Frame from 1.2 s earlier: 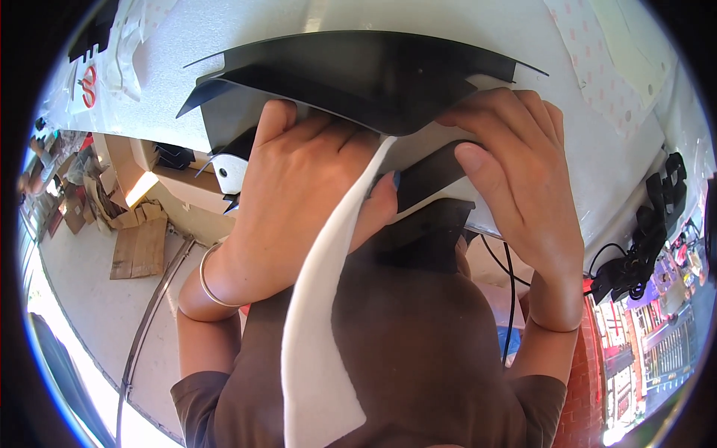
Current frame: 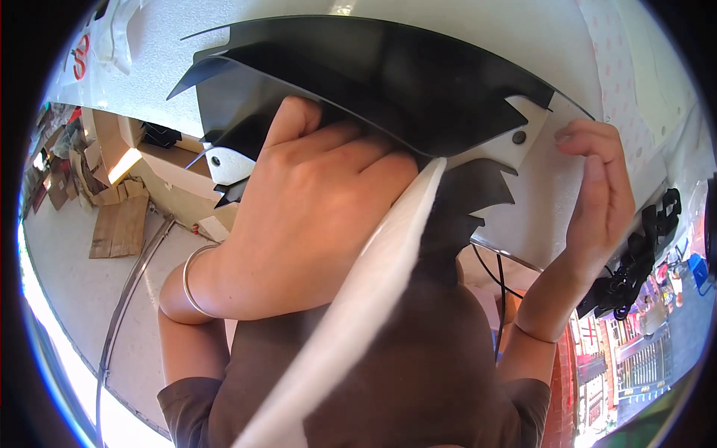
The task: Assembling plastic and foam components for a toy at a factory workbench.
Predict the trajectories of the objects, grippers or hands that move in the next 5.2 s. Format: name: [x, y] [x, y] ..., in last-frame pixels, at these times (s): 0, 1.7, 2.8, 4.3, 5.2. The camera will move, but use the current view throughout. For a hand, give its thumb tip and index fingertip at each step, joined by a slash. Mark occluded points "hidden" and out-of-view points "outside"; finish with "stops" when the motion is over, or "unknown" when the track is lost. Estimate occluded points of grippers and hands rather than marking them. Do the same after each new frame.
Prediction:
black ribbed plastic panel: [381, 123] [399, 128] [399, 133] [420, 105] [287, 152]
white zigzag foam strip: [398, 235] [306, 190] [316, 166] [335, 153] [266, 109]
left hand: [389, 216]/[400, 179] [343, 209]/[343, 160] [377, 178]/[359, 165] [381, 158]/[363, 137] [180, 135]/[162, 96]
right hand: [574, 159]/[554, 143] [517, 163]/[490, 135] [517, 162]/[468, 131] [446, 232]/[417, 191] [378, 178]/[314, 123]

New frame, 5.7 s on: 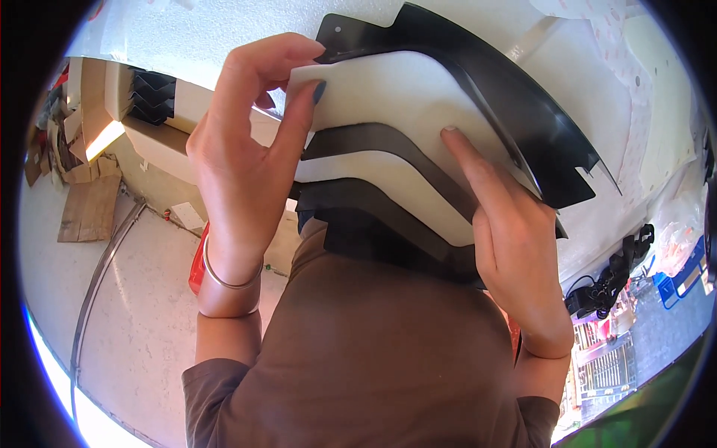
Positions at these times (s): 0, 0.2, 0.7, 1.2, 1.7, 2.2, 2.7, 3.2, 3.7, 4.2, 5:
white zigzag foam strip: [431, 112] [431, 108] [435, 108] [432, 109] [434, 114] [441, 118] [440, 119] [450, 116] [448, 110] [457, 117] [456, 115]
left hand: [308, 85]/[311, 51] [311, 85]/[315, 51] [311, 87]/[320, 55] [316, 85]/[327, 50] [287, 127]/[272, 127] [271, 99]/[265, 92] [312, 94]/[304, 78] [310, 88]/[299, 74] [317, 69]/[300, 65] [303, 57]/[289, 52] [313, 64]/[300, 58]
right hand: [496, 204]/[454, 144] [494, 207]/[452, 142] [492, 216]/[453, 136] [489, 214]/[453, 136] [502, 220]/[460, 140] [495, 216]/[461, 145] [491, 218]/[466, 145] [485, 215]/[468, 147] [489, 214]/[465, 140] [494, 234]/[468, 168] [506, 218]/[469, 143]

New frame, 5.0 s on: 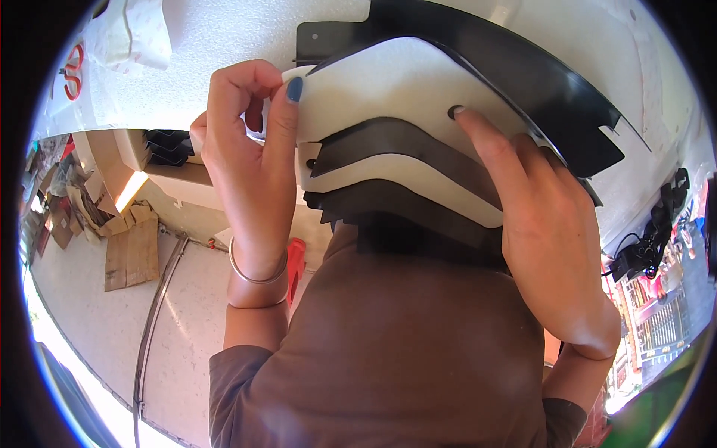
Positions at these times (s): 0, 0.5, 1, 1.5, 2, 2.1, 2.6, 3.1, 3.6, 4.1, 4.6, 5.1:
black ribbed plastic panel: [426, 137] [420, 134] [418, 134] [431, 133] [408, 128] [402, 127] [443, 89] [407, 81] [401, 131] [409, 132] [419, 177] [433, 172]
white zigzag foam strip: [446, 99] [434, 96] [433, 95] [444, 94] [400, 86] [383, 86] [360, 90] [352, 76] [374, 82] [405, 85] [405, 119] [410, 111]
left hand: [292, 88]/[278, 86] [291, 89]/[278, 83] [291, 94]/[278, 89] [299, 89]/[287, 85] [299, 85]/[279, 83] [297, 87]/[281, 85] [308, 136]/[289, 123] [338, 142]/[314, 137] [344, 144]/[306, 136] [301, 100]/[291, 81] [268, 64]/[315, 59] [290, 149]/[330, 115]
right hand: [528, 193]/[469, 123] [521, 197]/[459, 115] [519, 195]/[461, 125] [519, 192]/[459, 129] [379, 213]/[417, 83] [361, 194]/[403, 70] [314, 187]/[317, 96] [349, 170]/[327, 129] [399, 181]/[365, 122] [443, 157]/[393, 125] [452, 189]/[398, 164] [446, 196]/[400, 180]

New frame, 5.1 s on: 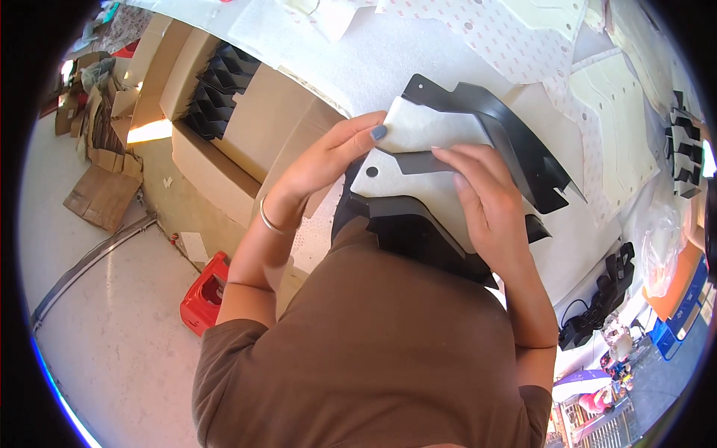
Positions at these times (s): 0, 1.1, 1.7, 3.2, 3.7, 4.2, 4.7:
black ribbed plastic panel: [454, 168] [474, 187] [502, 208] [476, 174] [458, 154] [463, 159] [465, 156]
white zigzag foam strip: [454, 131] [485, 160] [509, 190] [483, 161] [466, 134] [475, 140] [457, 138]
left hand: [380, 128]/[401, 129] [412, 86]/[421, 66] [472, 213]/[510, 193] [405, 149]/[419, 136] [406, 161]/[433, 144] [395, 158]/[425, 144] [390, 161]/[417, 110]
right hand: [459, 179]/[443, 154] [558, 209]/[543, 205] [571, 217]/[552, 235] [495, 222]/[493, 208] [468, 176]/[469, 162] [464, 187]/[469, 158] [438, 171]/[469, 137]

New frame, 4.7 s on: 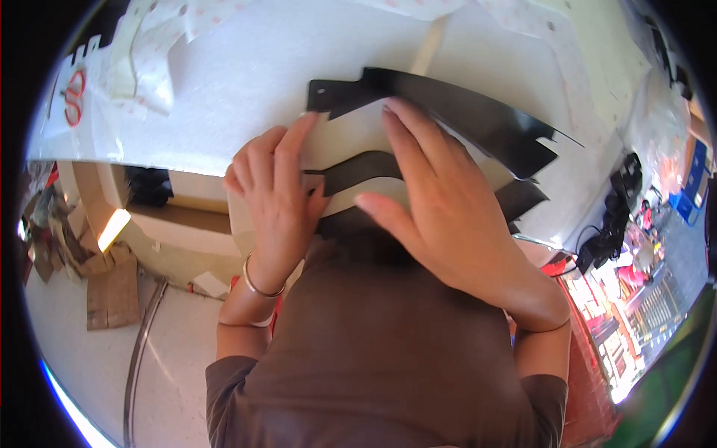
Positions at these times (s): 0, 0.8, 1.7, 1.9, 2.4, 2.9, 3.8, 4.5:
black ribbed plastic panel: [392, 162] [425, 167] hidden hidden hidden hidden hidden hidden
white zigzag foam strip: [375, 129] [430, 134] hidden hidden hidden hidden hidden hidden
black ribbed plastic panel: hidden hidden hidden hidden hidden [159, 172] [116, 195] [465, 147]
white zigzag foam strip: hidden hidden hidden hidden hidden hidden [577, 34] [556, 37]
die-cut foam sheet with dotted backing: [583, 62] [583, 62] [583, 62] [583, 62] [583, 62] [583, 62] [583, 62] [592, 39]
left hand: [315, 182]/[307, 119] [310, 161]/[306, 135] unknown
right hand: [363, 204]/[389, 129] [510, 210]/[509, 196] [543, 103]/[530, 81] [540, 105]/[526, 84] [507, 100]/[494, 106] unknown

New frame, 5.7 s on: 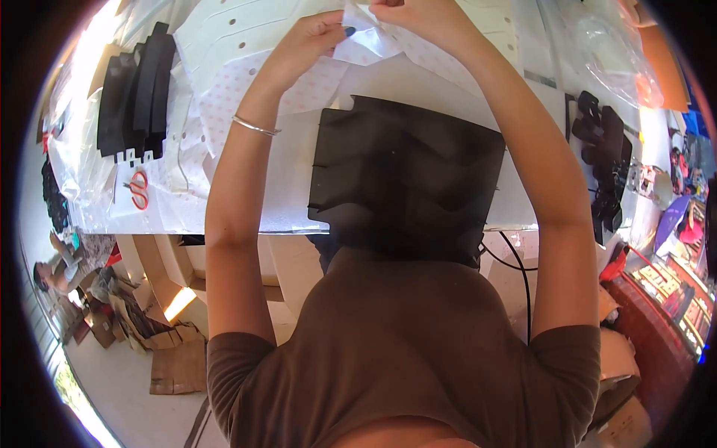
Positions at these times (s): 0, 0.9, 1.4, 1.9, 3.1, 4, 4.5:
black ribbed plastic panel: [406, 179] [406, 179] [406, 179] [399, 186] [431, 196] stops
white zigzag foam strip: [431, 45] [321, 62] [249, 89] [292, 108] [344, 174] [352, 200] [356, 218]
left hand: [348, 34]/[363, 25] [329, 14]/outside [263, 83]/[273, 44] [344, 120]/[329, 51] [408, 178]/[411, 149] [393, 182]/[386, 173] [383, 195]/[383, 175]

